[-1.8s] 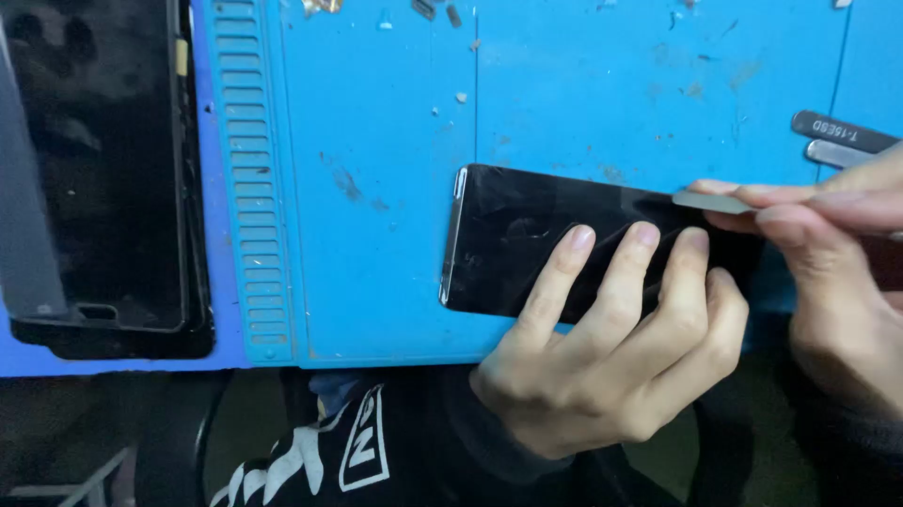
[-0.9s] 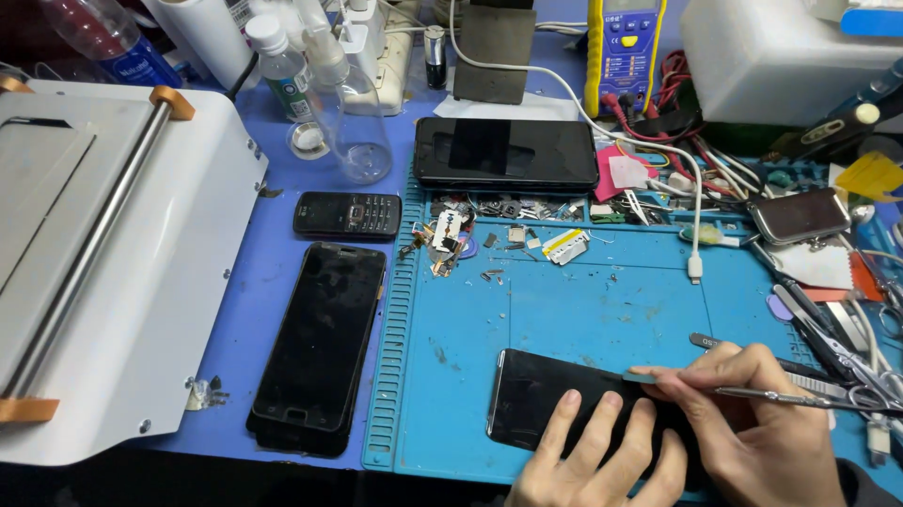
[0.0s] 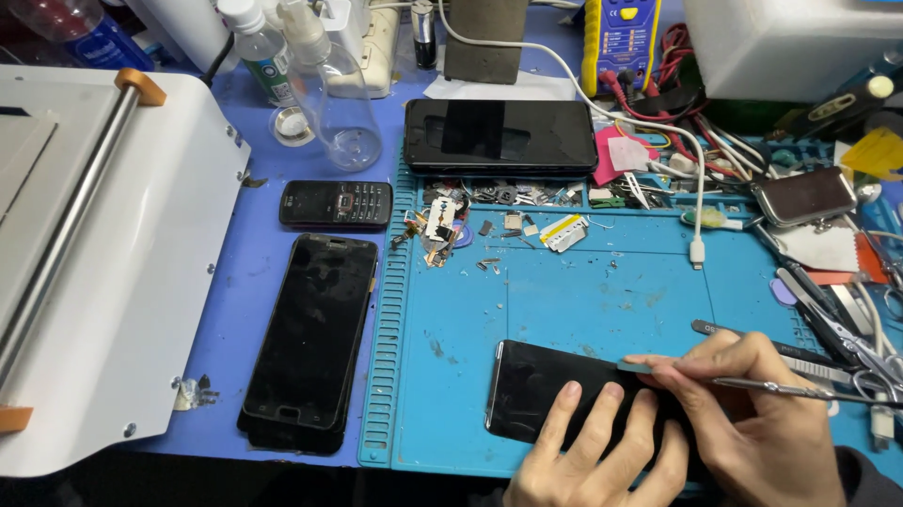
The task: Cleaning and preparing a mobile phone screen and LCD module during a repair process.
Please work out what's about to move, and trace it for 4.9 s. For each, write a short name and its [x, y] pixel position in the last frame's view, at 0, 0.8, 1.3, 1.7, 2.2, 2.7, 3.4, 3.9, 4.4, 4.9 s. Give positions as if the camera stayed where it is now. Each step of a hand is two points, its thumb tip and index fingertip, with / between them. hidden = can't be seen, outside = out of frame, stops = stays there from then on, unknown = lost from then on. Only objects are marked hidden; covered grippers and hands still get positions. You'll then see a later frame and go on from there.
black phone screen panel: [594, 403] [597, 410] [583, 407] [577, 401] [579, 397] [582, 401] [578, 411] [571, 404] [562, 395] [561, 390]
metal pry spatula: [751, 386] [746, 387] [726, 383] [707, 375] [710, 374] [719, 381] [727, 386] [721, 384] [687, 370] [690, 366]
left hand: [650, 442]/[660, 421] [658, 451]/[665, 430] [643, 459]/[654, 422] [633, 441]/[640, 408] [635, 436]/[642, 404] [637, 439]/[646, 407] [636, 446]/[648, 425] [635, 452]/[646, 416] [623, 427]/[625, 398] [617, 423]/[624, 393]
right hand: [672, 378]/[698, 377] [655, 377]/[683, 378] [641, 377]/[666, 372] [649, 364]/[675, 356] [657, 361]/[666, 354] [664, 368]/[670, 364] [646, 381]/[668, 379] [639, 377]/[664, 375] [633, 360]/[659, 349] [639, 356]/[641, 354]

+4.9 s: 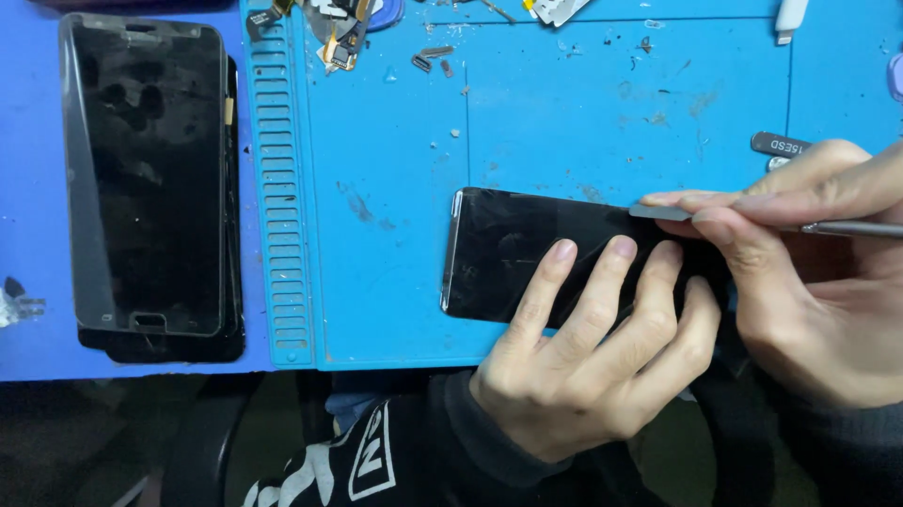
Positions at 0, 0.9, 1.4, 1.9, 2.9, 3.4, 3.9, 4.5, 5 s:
black phone screen panel: [584, 265] [584, 267] [583, 269] [583, 272] [581, 269] [580, 267] [592, 272] [585, 281] [585, 245]
metal pry spatula: [825, 227] [823, 224] [823, 228] [807, 227] [828, 225] [829, 220] outside [771, 194] [771, 194]
left hand: [675, 322]/[693, 274] [676, 322]/[693, 279] [679, 323]/[691, 280] [680, 321]/[688, 279] [679, 321]/[689, 280] [687, 320]/[690, 280] [687, 332]/[709, 303] [703, 390]/[763, 352] [730, 501]/[795, 503]
right hand: [721, 202]/[731, 203] [718, 200]/[716, 209] [721, 206]/[724, 206] [705, 203]/[714, 207] [737, 202]/[754, 192] [728, 198]/[741, 193] [851, 243]/[851, 223] outside unknown

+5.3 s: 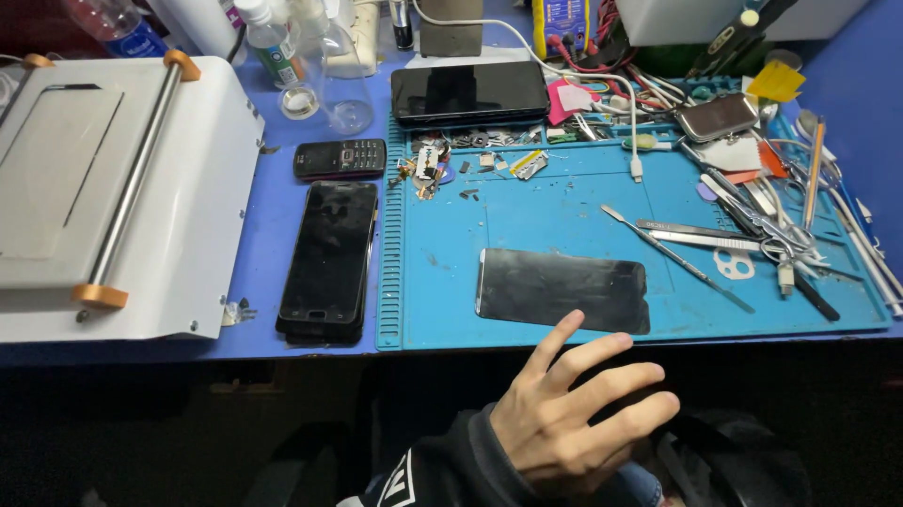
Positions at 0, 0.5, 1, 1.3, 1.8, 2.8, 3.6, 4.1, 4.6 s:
black phone screen panel: [563, 290] [563, 290] [563, 290] [563, 290] [563, 290] [565, 320] stops
gray cleaning cloth: [728, 367] [602, 435] [573, 395] [601, 405] [659, 364] [660, 319] [642, 295] [642, 291] [630, 297]
left hand: [639, 428]/[665, 401] [598, 447]/[592, 417] [555, 360]/[568, 366] [576, 371]/[578, 358] [589, 400]/[603, 369] [571, 319]/[582, 297] stops

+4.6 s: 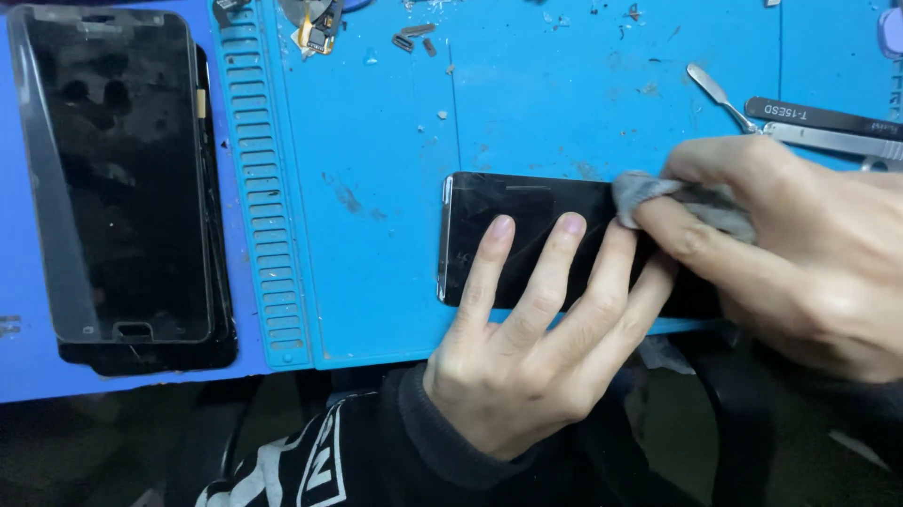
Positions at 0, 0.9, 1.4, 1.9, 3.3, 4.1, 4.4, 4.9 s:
black phone screen panel: [584, 246] [586, 247] [583, 248] [588, 248] [555, 242] [600, 233] [624, 235] [611, 230]
gray cleaning cloth: [687, 204] [690, 209] [661, 197] [691, 218] [601, 198] [673, 195] [810, 227] [737, 218]
left hand: [636, 304]/[657, 251] [643, 311]/[659, 249] [638, 310]/[651, 254] [648, 307]/[661, 249] [625, 326]/[616, 301] [567, 350]/[607, 306] [572, 349]/[611, 312] [576, 348]/[609, 314]
right hand: [723, 272]/[640, 194] [723, 274]/[641, 202] [702, 261]/[644, 194] [724, 270]/[676, 214] [658, 271]/[611, 209] [702, 266]/[674, 206] [817, 292]/[789, 218] [781, 295]/[749, 233]

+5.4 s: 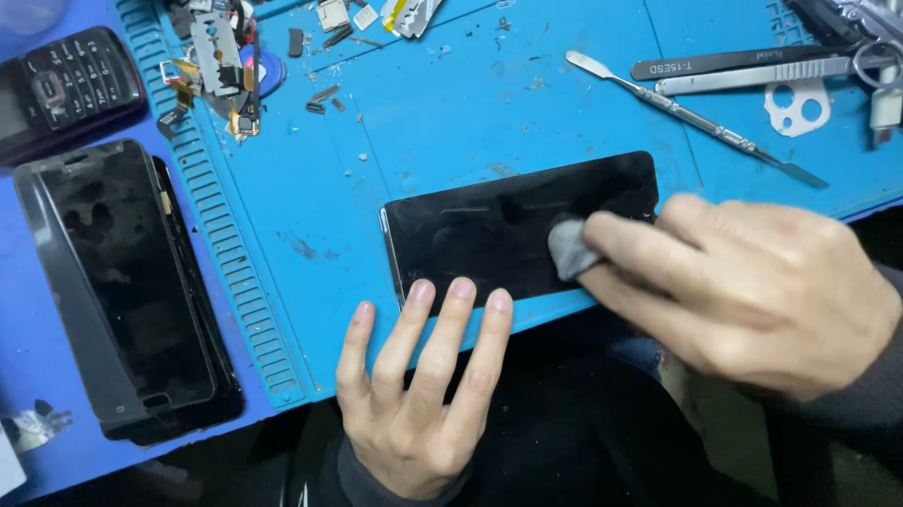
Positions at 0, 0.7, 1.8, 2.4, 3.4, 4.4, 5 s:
black phone screen panel: [519, 230] [511, 240] [398, 215] [436, 207] [447, 200] [449, 189] [437, 206]
gray cleaning cloth: [574, 249] [531, 187] [420, 238] [427, 257] [440, 255] [437, 259] [495, 236]
left hand: [490, 334]/[507, 302] [480, 337]/[498, 301] [463, 368]/[473, 317] [466, 370]/[466, 324] [470, 358]/[470, 321] [468, 345]/[470, 311] [467, 345]/[469, 302]
right hand: [665, 301]/[607, 235] [595, 230]/[545, 184] [485, 280]/[427, 242] [464, 273]/[417, 251] [491, 268]/[439, 244] [489, 260]/[436, 254] [543, 258]/[471, 250]

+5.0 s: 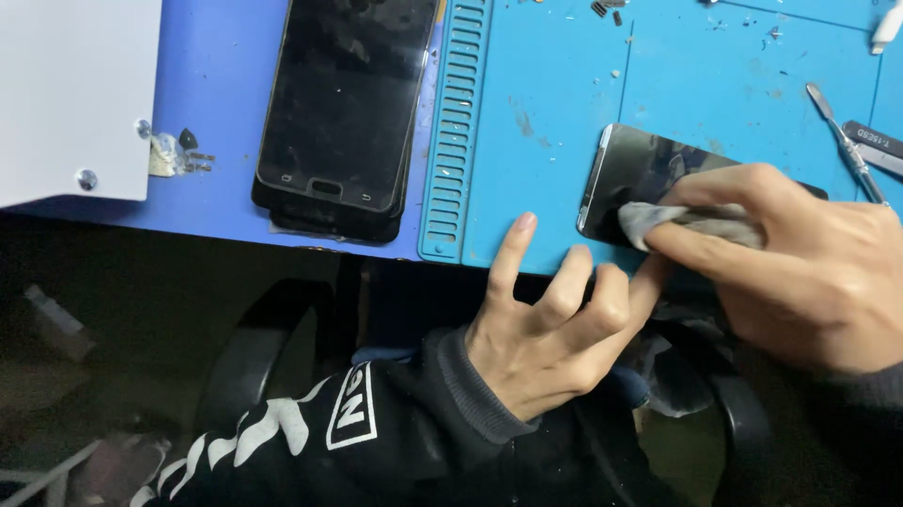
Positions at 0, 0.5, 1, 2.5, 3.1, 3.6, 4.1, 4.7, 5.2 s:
black phone screen panel: [670, 169] [728, 209] [696, 170] [773, 154] [711, 119] [708, 127] [722, 122] [721, 128] [748, 159]
gray cleaning cloth: [684, 224] [806, 255] [730, 214] [696, 212] [730, 167] [725, 177] [728, 174] [733, 179] [795, 206]
left hand: [612, 308]/[644, 268] [643, 307]/[676, 262] [639, 308]/[658, 264] [652, 301]/[669, 266] [667, 287]/[681, 256] [663, 290]/[681, 259] [667, 292]/[691, 254] [663, 301]/[694, 257] [630, 274]/[666, 247]
right hand: [712, 263]/[661, 225] [782, 281]/[757, 249] [726, 224]/[682, 205] [739, 253]/[697, 190] [729, 227]/[707, 164] [721, 241]/[698, 180] [729, 230]/[700, 168] [731, 236]/[698, 182] [789, 231]/[755, 199]

